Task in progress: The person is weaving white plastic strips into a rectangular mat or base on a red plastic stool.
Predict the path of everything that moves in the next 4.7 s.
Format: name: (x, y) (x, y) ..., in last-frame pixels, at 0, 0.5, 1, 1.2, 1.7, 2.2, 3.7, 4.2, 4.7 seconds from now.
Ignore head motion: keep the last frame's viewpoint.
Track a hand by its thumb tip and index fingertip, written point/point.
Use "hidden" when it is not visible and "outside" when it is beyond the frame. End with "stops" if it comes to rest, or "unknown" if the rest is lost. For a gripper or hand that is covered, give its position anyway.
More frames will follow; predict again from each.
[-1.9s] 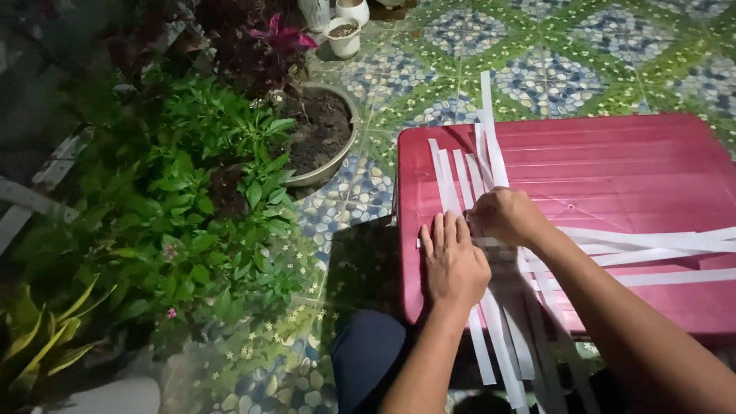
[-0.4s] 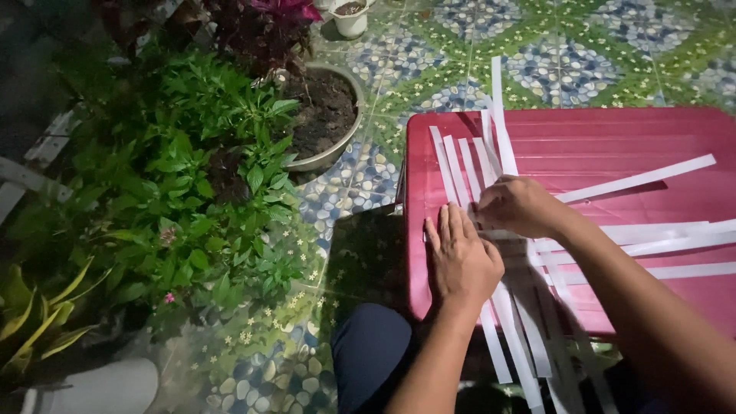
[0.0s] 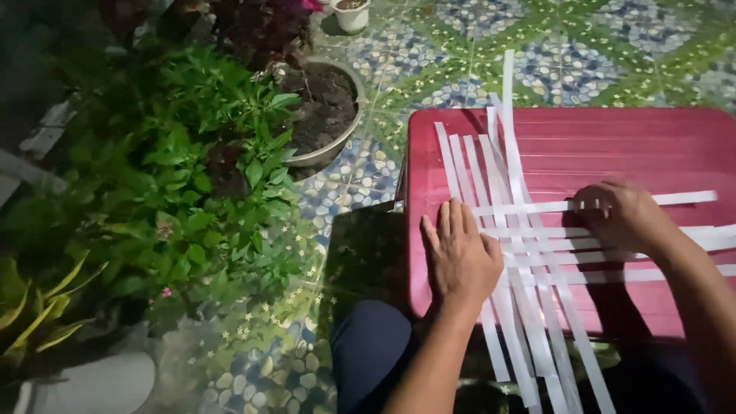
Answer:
white plastic strip: (589, 205) (578, 207) (571, 210) (569, 212) (556, 211) (554, 213) stops
left hand: (486, 236)/(465, 204) (492, 228)/(446, 192) (498, 233)/(453, 198) (500, 234)/(458, 206) (496, 231)/(456, 207) (488, 230)/(460, 212) (482, 230)/(460, 203) (480, 236)/(463, 203) (491, 238)/(493, 206)
right hand: (583, 212)/(576, 205) (574, 218)/(566, 204) (565, 217)/(552, 205) (561, 221)/(545, 207) (551, 216)/(530, 208) (542, 231)/(531, 211) (560, 295)/(551, 277) (563, 298)/(556, 281) (545, 220)/(538, 204)

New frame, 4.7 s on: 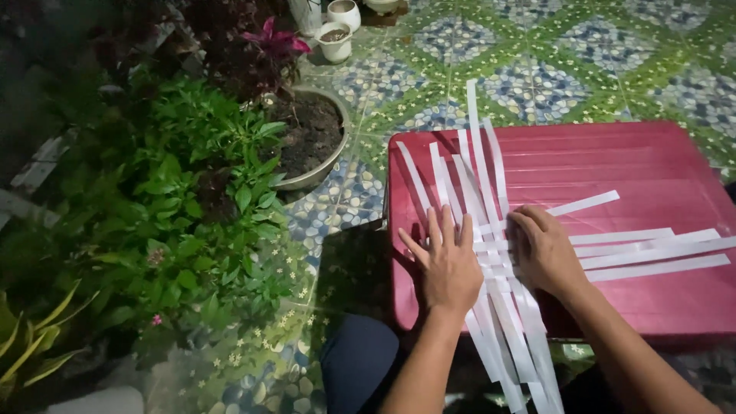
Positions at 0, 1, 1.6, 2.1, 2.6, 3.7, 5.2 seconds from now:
woven mat of white plastic strips: (489, 256) (487, 257) (486, 259) (487, 258) (487, 260) (496, 256) (510, 236)
white plastic strip: (520, 220) (528, 232) (527, 233) (528, 235) (529, 237) (538, 231) (538, 194)
left hand: (466, 248)/(466, 218) (471, 240)/(463, 233) (469, 239)/(463, 238) (473, 238)/(466, 241) (476, 235)/(468, 242) (474, 239)/(471, 243) (490, 253)/(493, 223)
right hand: (517, 229)/(510, 214) (503, 240)/(504, 229) (503, 242)/(505, 232) (503, 243)/(507, 236) (504, 243)/(508, 238) (519, 248)/(518, 229) (520, 324)/(508, 291)

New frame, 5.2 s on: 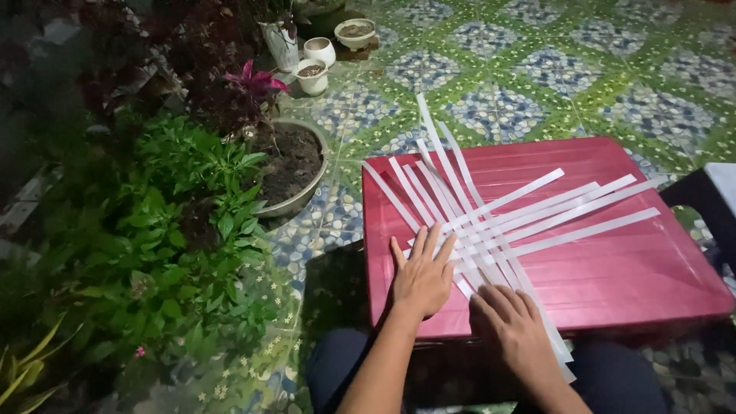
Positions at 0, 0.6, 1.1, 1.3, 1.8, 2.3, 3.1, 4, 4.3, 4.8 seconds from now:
left hand: (453, 261)/(455, 234) (451, 260)/(439, 228) stops
right hand: (486, 326)/(473, 296) (479, 352)/(463, 321) (493, 347)/(484, 317) (485, 350)/(478, 313) (480, 347)/(472, 309) (481, 356)/(471, 311) (478, 354)/(483, 304) (476, 331)/(500, 292) (472, 337)/(497, 295) (484, 333)/(512, 292)

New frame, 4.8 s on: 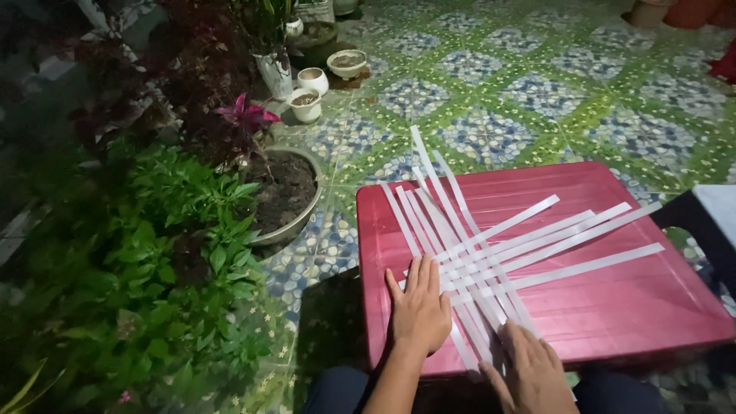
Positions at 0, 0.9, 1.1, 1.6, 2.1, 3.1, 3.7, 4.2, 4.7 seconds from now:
woven mat of white plastic strips: (467, 277) (467, 273) (466, 273) (461, 270) (456, 270) (453, 275) stops
white plastic strip: (484, 236) (484, 236) (484, 236) (484, 235) (484, 242) (494, 241) (495, 239) (501, 247) (486, 249)
left hand: (449, 293)/(436, 259) (449, 293)/(436, 259) (448, 292)/(436, 258) (450, 292)/(436, 257) (461, 284)/(431, 251) (451, 300)/(435, 261) (439, 271)/(409, 248) (433, 268)/(415, 248) (428, 277)/(420, 254)
right hand: (486, 367)/(512, 323) (516, 349)/(530, 314) (523, 309)/(526, 280) (482, 251)/(475, 235) (479, 253)/(475, 239) (482, 256)/(474, 239) (481, 254)/(474, 236) (478, 262)/(475, 247) (479, 262)/(474, 249)

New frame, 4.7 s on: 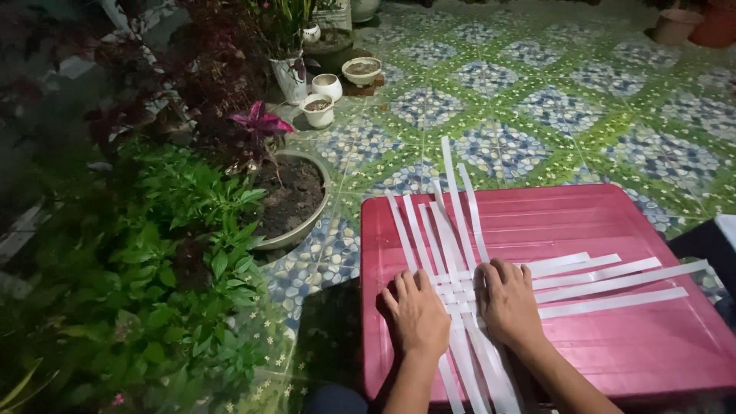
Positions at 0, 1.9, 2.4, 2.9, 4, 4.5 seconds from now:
white plastic strip: hidden hidden hidden outside (665, 365) (670, 393)
left hand: (431, 296)/(423, 272) (338, 311)/(340, 301) (357, 322)/(357, 304) (405, 314)/(388, 277) (494, 305)/(487, 272) (497, 306)/(492, 276)

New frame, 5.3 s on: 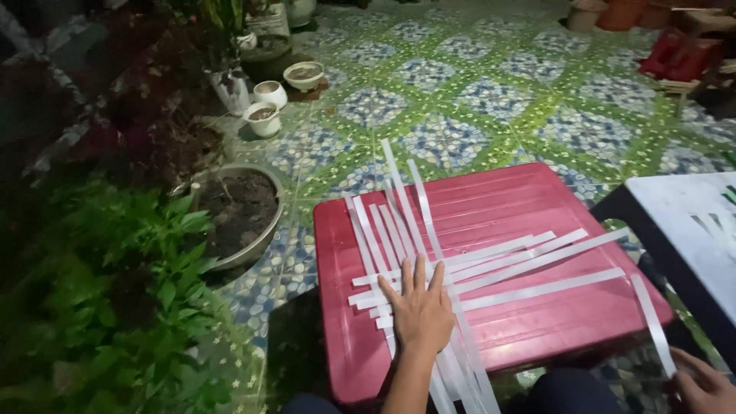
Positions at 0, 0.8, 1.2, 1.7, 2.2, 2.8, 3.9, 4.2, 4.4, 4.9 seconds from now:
white plastic strip: (664, 351) (668, 343) (585, 330) (574, 327) (551, 324) (520, 322) (501, 331) (491, 339) stops
right hand: (675, 376)/(664, 352) (687, 364)/(681, 350) (608, 354)/(595, 331) (593, 353)/(582, 328) (569, 340)/(565, 331) (538, 341)/(524, 316) (512, 352)/(506, 330) (503, 362)/(496, 337) (498, 363)/(494, 337) (496, 361)/(495, 340)

